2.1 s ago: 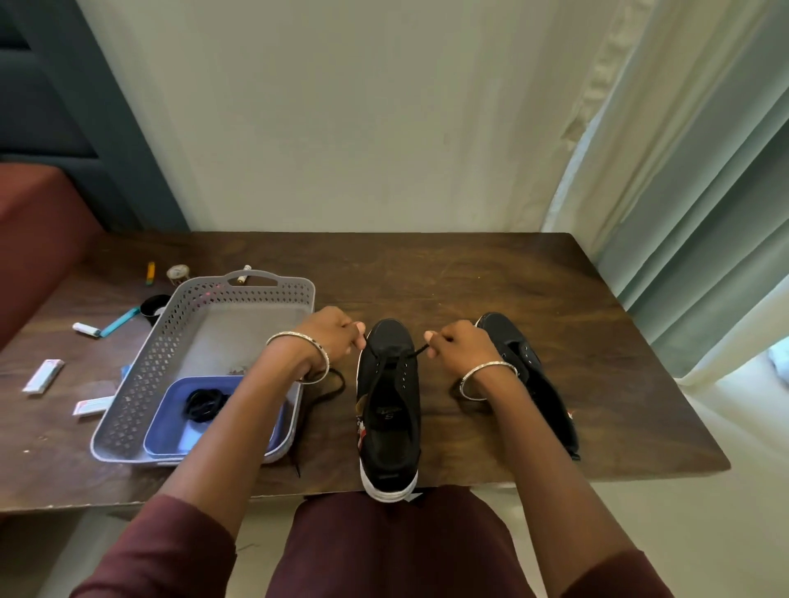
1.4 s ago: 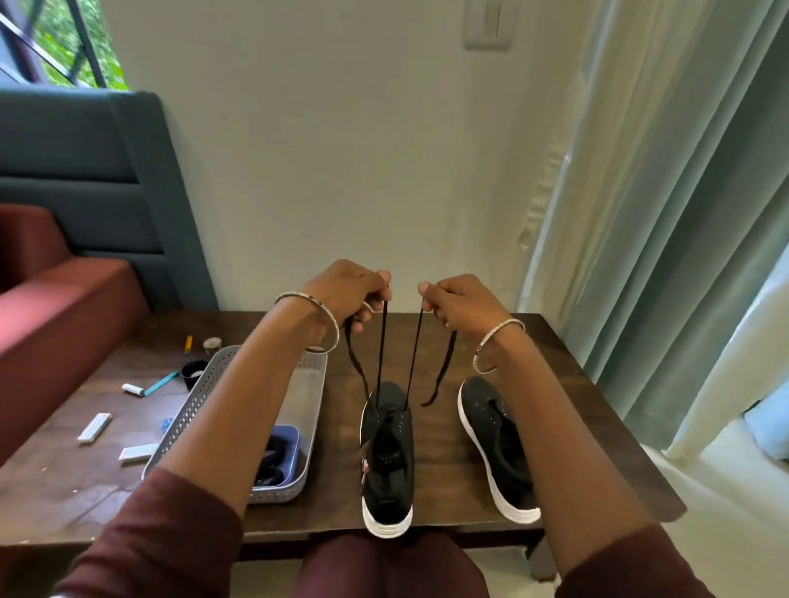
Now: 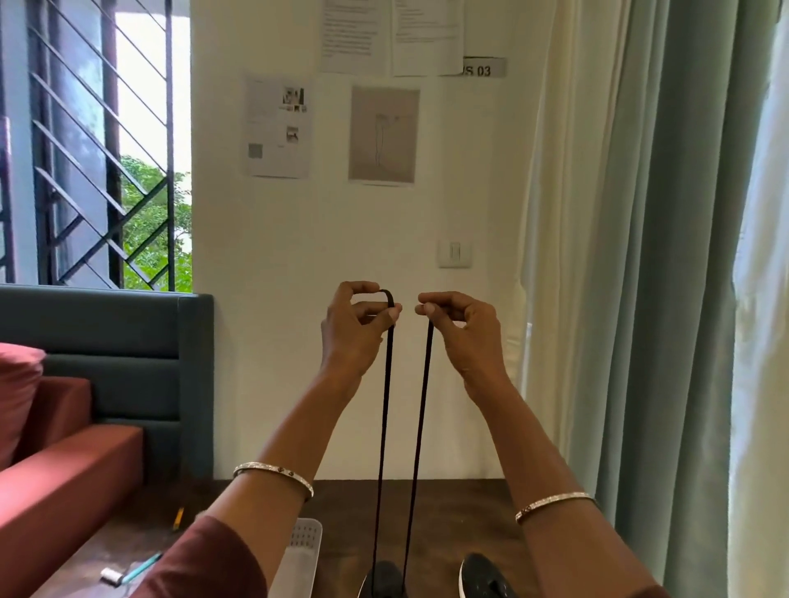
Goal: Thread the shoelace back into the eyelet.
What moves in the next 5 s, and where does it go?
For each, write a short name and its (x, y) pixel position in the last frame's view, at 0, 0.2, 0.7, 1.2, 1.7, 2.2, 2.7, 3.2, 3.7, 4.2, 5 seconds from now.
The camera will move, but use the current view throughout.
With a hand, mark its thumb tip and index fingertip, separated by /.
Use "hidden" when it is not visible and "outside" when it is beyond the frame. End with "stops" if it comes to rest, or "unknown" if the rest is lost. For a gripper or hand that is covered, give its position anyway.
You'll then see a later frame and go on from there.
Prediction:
black shoelace: (383, 432) (381, 428) (386, 432) (330, 567) outside outside outside outside (358, 571) (366, 569) (361, 559)
black sneaker with white sole: (383, 584) (383, 584) (383, 584) (383, 584) (383, 584) (372, 594) (375, 596) outside outside outside outside
left hand: (400, 304)/(379, 289) (396, 303)/(381, 285) (402, 299)/(398, 287) (336, 441)/(355, 434) (376, 579)/(363, 578) outside/(365, 596) (364, 593)/(371, 590) outside (352, 511)/(356, 511) (371, 522)/(373, 533) (374, 508)/(369, 521)
right hand: (426, 304)/(421, 299) (427, 306)/(433, 302) (420, 296)/(428, 295) (450, 421)/(448, 410) (415, 548)/(414, 544) (386, 593)/(382, 594) outside outside outside outside outside

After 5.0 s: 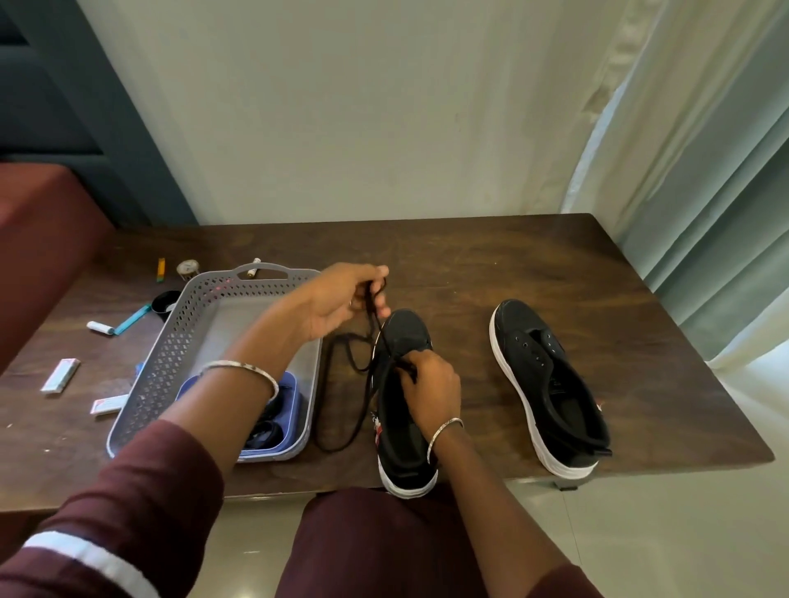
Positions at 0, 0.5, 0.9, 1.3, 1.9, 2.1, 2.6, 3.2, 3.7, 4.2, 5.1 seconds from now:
black shoelace: (372, 333) (366, 359) (362, 360) (361, 384) (371, 385) (371, 385) (368, 391) (364, 367) (386, 351) (380, 338) (391, 357)
left hand: (387, 271)/(380, 289) (382, 343)/(381, 344) (373, 307)/(371, 315) (379, 357)/(383, 359) (399, 359)/(394, 357) (392, 362)/(393, 358) (386, 356)/(377, 359) (387, 313)/(397, 321) (383, 317)/(388, 311) (321, 327)/(331, 333) (384, 333)/(378, 351)
right hand: (403, 368)/(401, 366) (394, 375)/(427, 346) (388, 378)/(425, 347) (394, 373)/(426, 345) (399, 357)/(427, 346) (398, 369)/(428, 345) (404, 377)/(431, 344) (406, 362)/(419, 350) (405, 362)/(399, 372) (555, 334)/(536, 357) (465, 358)/(457, 372)

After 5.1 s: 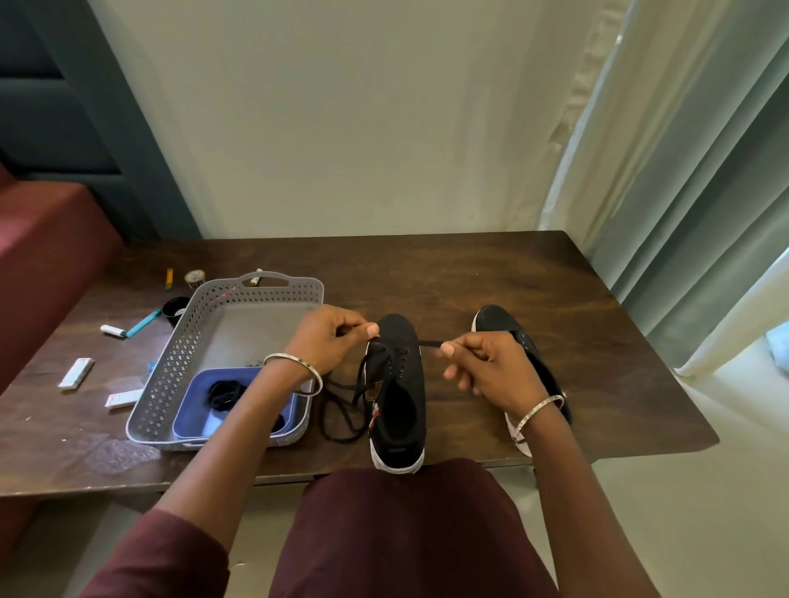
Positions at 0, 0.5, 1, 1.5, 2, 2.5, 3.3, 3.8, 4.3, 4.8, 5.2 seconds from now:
black shoelace: (382, 345) (401, 349) (375, 356) (390, 356) (390, 363) (397, 358) (399, 359) (402, 359) (407, 355) (413, 334) (400, 356)
left hand: (376, 325)/(371, 341) (414, 323)/(416, 352) (385, 340)/(383, 341) (400, 349)/(400, 352) (391, 363)/(393, 363) (397, 356)/(400, 357) (399, 358)/(402, 358) (403, 358)/(405, 356) (404, 348)/(401, 351) (406, 373)/(365, 373) (405, 375)/(360, 377)
right hand: (445, 344)/(438, 357) (406, 341)/(409, 344) (385, 397)/(399, 364) (414, 366)/(408, 357) (421, 365)/(414, 357) (419, 364)/(412, 356) (420, 360)/(412, 357) (414, 358)/(408, 356) (411, 354)/(412, 357) (438, 281)/(432, 281) (412, 354)/(425, 364)

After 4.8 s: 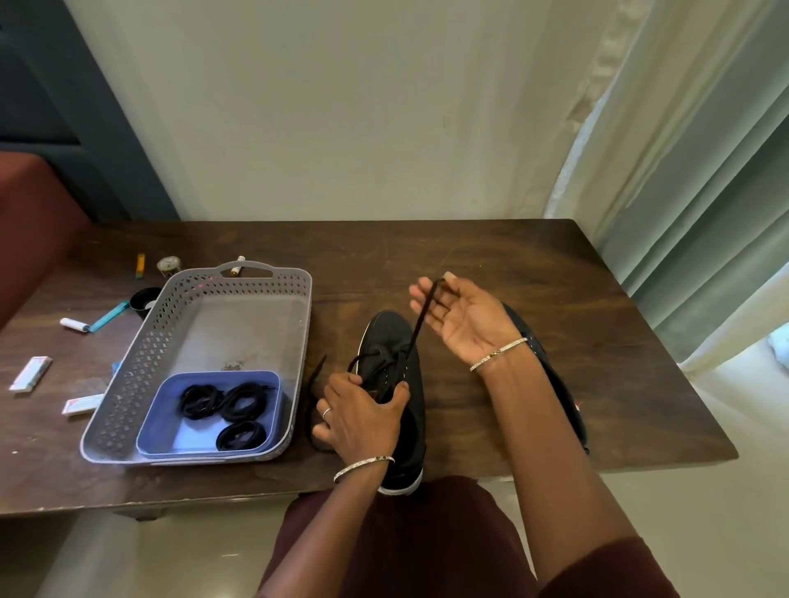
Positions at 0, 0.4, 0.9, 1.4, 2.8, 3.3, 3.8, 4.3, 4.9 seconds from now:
black shoelace: (412, 340) (396, 360) (403, 352) (401, 344) (402, 361) (399, 358) (395, 362) (390, 364) (377, 371)
left hand: (403, 383)/(357, 382) (402, 385)/(351, 386) (398, 389)/(347, 392) (398, 388)/(347, 393) (396, 388)/(388, 370) (398, 387)/(389, 371) (375, 371)/(370, 376) (361, 358)/(367, 377) (368, 344)/(390, 333)
right hand: (442, 280)/(435, 280) (409, 358)/(423, 369) (409, 314)/(423, 323) (416, 297)/(416, 312) (409, 366)/(427, 380) (409, 345)/(409, 367) (415, 340)/(415, 362) (425, 340)/(424, 361) (382, 353)/(353, 378)

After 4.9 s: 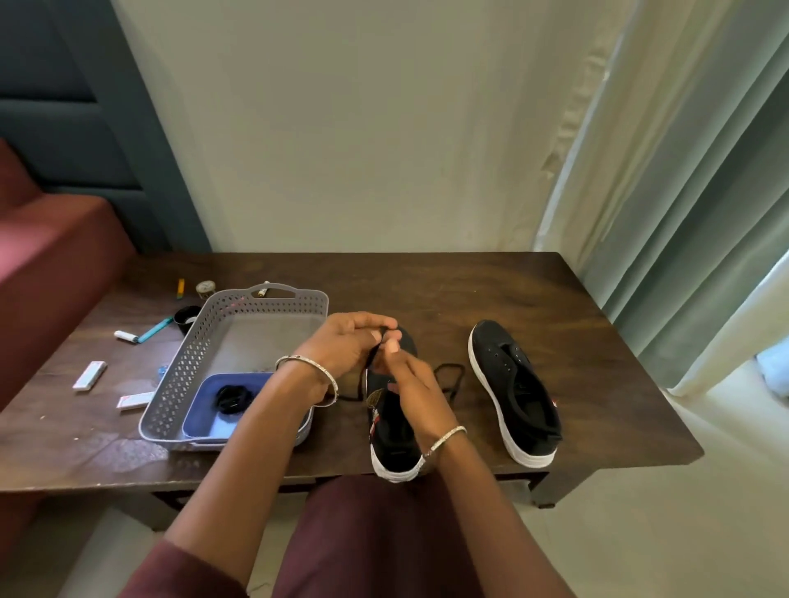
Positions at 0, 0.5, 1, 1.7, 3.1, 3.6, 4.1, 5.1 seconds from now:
black shoelace: (385, 358) (419, 368) (426, 381) (439, 431) (402, 387) (395, 377) (406, 372) (404, 366)
left hand: (378, 336)/(395, 329) (369, 357)/(372, 357) (348, 343)/(351, 354) (428, 431)/(444, 404) (399, 390)/(403, 387) (395, 367)/(397, 367) (401, 370)/(403, 367) (411, 390)/(362, 381)
right hand: (388, 342)/(366, 364) (455, 365)/(457, 391) (490, 387)/(488, 424) (435, 409)/(448, 439) (404, 375)/(408, 392) (408, 381)/(409, 373) (413, 377)/(412, 372) (415, 351)/(410, 357)

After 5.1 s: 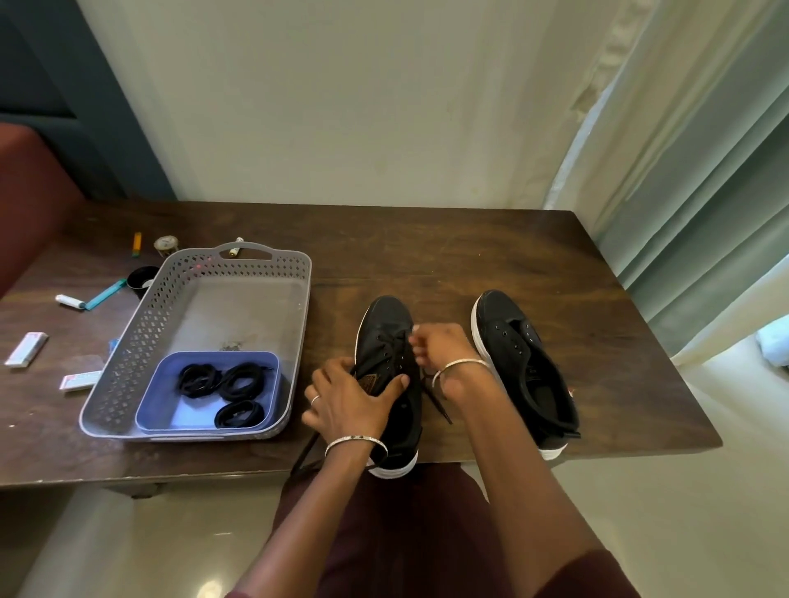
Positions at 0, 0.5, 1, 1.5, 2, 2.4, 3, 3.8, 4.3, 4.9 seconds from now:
left hand: (408, 377)/(349, 364) (403, 380)/(336, 377) (403, 379)/(339, 376) (403, 379)/(341, 375) (403, 380)/(346, 369) (401, 380)/(362, 367) (393, 359)/(388, 353) (378, 344)/(384, 346) (384, 343)/(383, 341) (386, 381)/(393, 355)
right hand: (413, 331)/(407, 340) (403, 349)/(416, 354) (423, 285)/(427, 309) (408, 316)/(409, 338) (398, 348)/(419, 359) (417, 314)/(414, 329) (411, 356)/(414, 361) (413, 352)/(416, 362) (419, 358)/(414, 373) (406, 326)/(401, 350)

